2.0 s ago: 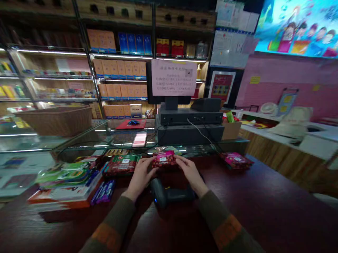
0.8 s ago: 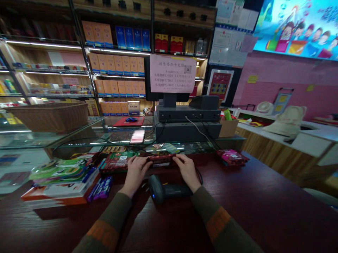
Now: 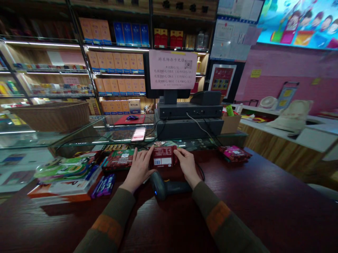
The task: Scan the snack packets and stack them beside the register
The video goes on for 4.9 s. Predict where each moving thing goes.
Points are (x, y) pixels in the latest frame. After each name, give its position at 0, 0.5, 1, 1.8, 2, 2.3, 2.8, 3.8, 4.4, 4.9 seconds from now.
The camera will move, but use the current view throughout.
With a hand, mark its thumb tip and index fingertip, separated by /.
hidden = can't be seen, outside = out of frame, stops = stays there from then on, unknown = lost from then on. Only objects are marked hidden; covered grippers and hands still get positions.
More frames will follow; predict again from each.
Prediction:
pink and brown snack packet: (164, 157) (163, 158) (157, 154) (151, 155) (151, 154) (152, 155) (153, 156) (153, 155) (157, 155) (157, 153)
black handheld barcode scanner: (167, 187) (167, 187) (167, 187) (167, 186) (169, 185) (175, 178) (172, 183) stops
left hand: (155, 167)/(154, 146) (156, 167)/(154, 149) (150, 164)/(148, 147) (144, 164)/(142, 147) (144, 164)/(143, 148) (144, 164)/(144, 148) (145, 166)/(145, 148) (145, 164)/(145, 148) (148, 165)/(149, 148) (148, 163)/(144, 143)
right hand: (174, 150)/(172, 152) (173, 151)/(171, 152) (176, 156)/(176, 148) (171, 196)/(166, 178) (174, 193)/(169, 179) (179, 187)/(174, 172) (176, 193)/(171, 180) (171, 197)/(167, 176) (168, 156)/(167, 153) (168, 152)/(168, 153)

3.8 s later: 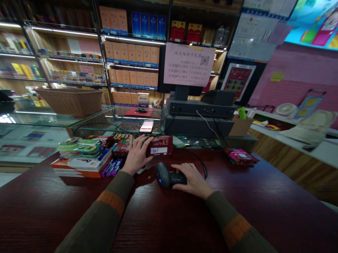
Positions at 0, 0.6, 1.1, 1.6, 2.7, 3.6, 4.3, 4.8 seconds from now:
pink and brown snack packet: (160, 146) (163, 147) (164, 145) (166, 144) (182, 148) (228, 148) (243, 152) (241, 153)
left hand: (151, 154)/(153, 138) (153, 155)/(157, 139) (154, 153)/(153, 134) (152, 148)/(155, 140) (169, 149)/(172, 148) (218, 148)/(216, 149) (235, 150)/(232, 153) (232, 151)/(232, 153)
right hand: (173, 186)/(171, 167) (174, 149)/(173, 146) (174, 145)/(174, 147) (178, 144)/(178, 146) (194, 153)/(191, 143) (238, 152)/(235, 144) (252, 153)/(248, 148) (249, 152)/(246, 150)

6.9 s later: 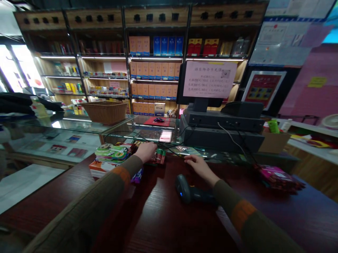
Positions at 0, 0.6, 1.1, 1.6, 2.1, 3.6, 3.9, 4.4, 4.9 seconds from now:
green and brown snack packet: (157, 155) (152, 154) (153, 155) (171, 153) (183, 154) (192, 157) (193, 159) (193, 161) (196, 160)
left hand: (154, 149)/(155, 150) (143, 147)/(144, 148) (144, 149)/(147, 147) (160, 152)/(164, 146) (173, 164)/(178, 147) (182, 156)/(183, 155) (184, 157)/(185, 157) (184, 155)/(186, 154) (186, 153)/(188, 152)
right hand: (186, 160)/(184, 158) (167, 160)/(165, 155) (163, 159)/(161, 155) (179, 162)/(177, 150) (191, 166)/(191, 150) (206, 160)/(201, 159) stops

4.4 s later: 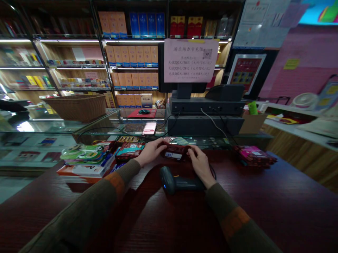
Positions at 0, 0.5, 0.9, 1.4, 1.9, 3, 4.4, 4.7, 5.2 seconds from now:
green and brown snack packet: (176, 151) (178, 151) (183, 148) (182, 149) (181, 150) (168, 147) stops
left hand: (166, 146)/(169, 145) (169, 144)/(171, 142) (176, 156)/(179, 135) (173, 158)/(179, 136) (171, 158)/(179, 138) (160, 156)/(164, 138) stops
right hand: (190, 149)/(186, 147) (187, 150)/(185, 149) (192, 147)/(191, 147) (191, 147)/(191, 147) (191, 148)/(190, 146) (198, 159)/(195, 152) (195, 164)/(191, 164) (194, 164)/(190, 165) (191, 170)/(187, 165)

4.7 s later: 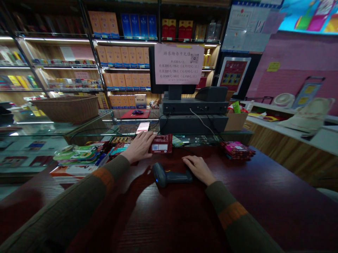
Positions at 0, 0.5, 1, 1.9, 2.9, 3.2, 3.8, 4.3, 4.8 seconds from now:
black handheld barcode scanner: (169, 177) (169, 177) (169, 176) (168, 176) (181, 168) stops
right hand: (184, 160)/(181, 161) (180, 165)/(178, 160) (176, 186)/(173, 165) (173, 183)/(168, 166) (187, 175)/(181, 163) (186, 176)/(181, 162) (187, 177)/(181, 157) (187, 175)/(180, 161) (187, 175)/(180, 163)

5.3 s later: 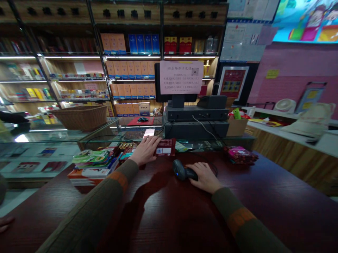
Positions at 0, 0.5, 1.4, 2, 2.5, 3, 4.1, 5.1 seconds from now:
green and brown snack packet: (164, 148) (164, 147) (168, 146) (170, 146) (170, 146) (168, 147) (181, 149) (227, 147)
black handheld barcode scanner: (185, 171) (185, 172) (187, 167) (185, 164) (185, 166) (180, 177) stops
left hand: (157, 157)/(163, 139) (156, 157)/(161, 139) (160, 155)/(165, 138) (163, 155)/(168, 138) (163, 156)/(167, 138) (160, 156)/(164, 138) (172, 156)/(179, 140) (213, 150)/(225, 137)
right hand: (191, 178)/(186, 167) (191, 179)/(185, 168) (195, 173)/(189, 163) (193, 170)/(187, 162) (191, 172)/(186, 163) (186, 184)/(180, 171) (190, 150)/(189, 149) (238, 149)/(236, 152)

